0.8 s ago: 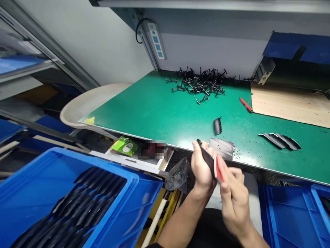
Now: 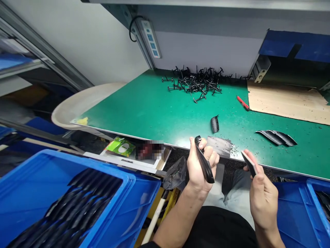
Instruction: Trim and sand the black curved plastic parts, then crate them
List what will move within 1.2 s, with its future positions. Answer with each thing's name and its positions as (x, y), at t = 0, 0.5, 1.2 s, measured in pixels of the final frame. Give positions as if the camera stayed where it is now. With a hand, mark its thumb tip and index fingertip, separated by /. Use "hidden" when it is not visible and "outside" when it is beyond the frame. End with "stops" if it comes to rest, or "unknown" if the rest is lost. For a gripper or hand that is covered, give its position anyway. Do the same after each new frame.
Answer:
red sanding pad: (250, 163) (216, 166) (218, 154)
black curved plastic part: (204, 163) (208, 153) (210, 154)
right hand: (257, 174)/(250, 154) (219, 183)/(219, 161) (222, 174)/(216, 154)

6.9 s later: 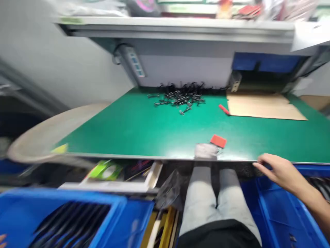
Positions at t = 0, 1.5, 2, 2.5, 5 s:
black curved plastic part: hidden (266, 119) (264, 121) (261, 124) (160, 120)
black plastic sprue runner: hidden (266, 108) (272, 110) (282, 112) (221, 111)
right hand: (257, 166)/(261, 169) (271, 110)/(275, 110) unknown

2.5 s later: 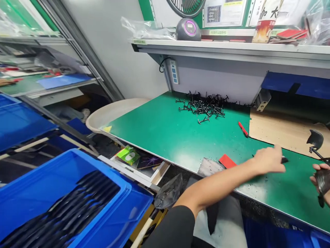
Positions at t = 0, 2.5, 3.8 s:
red utility knife: (243, 129) (243, 129) (221, 169)
black curved plastic part: (283, 160) (174, 130) (190, 188)
black plastic sprue runner: (317, 154) (234, 133) hidden
left hand: (282, 168)/(279, 155) (186, 123)/(179, 126) (191, 196)/(176, 190)
right hand: (327, 161)/(309, 165) (230, 137)/(240, 151) (218, 171)/(218, 175)

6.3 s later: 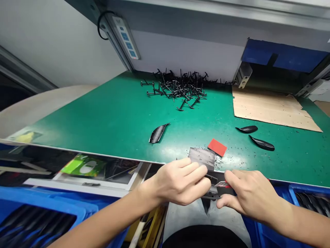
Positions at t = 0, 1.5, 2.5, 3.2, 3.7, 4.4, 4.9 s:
red utility knife: (223, 185) (272, 180) (241, 186) (299, 172) (286, 156) (292, 160) (261, 179)
black curved plastic part: (212, 185) (202, 135) stops
black curved plastic part: (263, 144) (256, 165) (224, 189) (248, 182) (257, 150) stops
black curved plastic part: (247, 129) (247, 129) (247, 129) (247, 129) (253, 127) (248, 167) (240, 179)
left hand: (203, 179)/(194, 189) (244, 170)/(245, 172) (220, 185)/(220, 197) (247, 174)/(244, 186) (255, 132)/(251, 124) (262, 168)/(246, 179) (244, 172)/(237, 185)
right hand: (218, 207)/(230, 187) (267, 162)/(262, 172) (226, 194)/(244, 195) (264, 181)/(259, 173) (267, 155)/(277, 167) (262, 178)/(267, 175) (238, 184)/(254, 191)

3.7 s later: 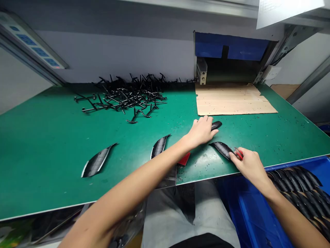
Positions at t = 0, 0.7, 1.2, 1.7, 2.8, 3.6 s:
red sanding pad: (184, 159) (184, 159) (184, 159) (184, 159) (184, 159) (159, 179)
red utility knife: (239, 154) (215, 174) (209, 192) (235, 171) hidden (199, 163)
black curved plastic part: (97, 162) (97, 162) (97, 162) (97, 162) (105, 151) (119, 222)
black curved plastic part: (216, 125) (195, 182) (196, 193) (206, 169) hidden (204, 172)
left hand: (216, 131)/(213, 123) (204, 182)/(195, 197) (194, 188)/(190, 205) (194, 174)/(196, 167) (93, 166)/(103, 163) (69, 208)/(117, 207)
right hand: (229, 153)/(239, 162) (204, 196)/(223, 180) (198, 198)/(220, 197) (221, 166)/(218, 165) (190, 171)/(190, 155) (160, 157)/(148, 161)

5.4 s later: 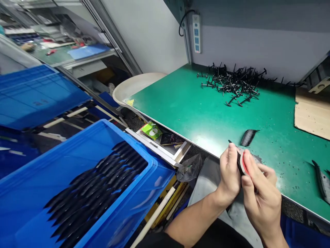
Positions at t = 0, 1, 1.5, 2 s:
red sanding pad: (243, 163) (252, 178) (262, 179) (263, 168)
black curved plastic part: (239, 160) (252, 158) (265, 164) (271, 166)
left hand: (229, 139)/(234, 158) (233, 134)/(234, 158) (248, 137)/(249, 158) (247, 141)/(247, 163)
right hand: (241, 183)/(246, 163) (247, 186)/(257, 160) (256, 185)/(266, 163) (257, 186)/(263, 163)

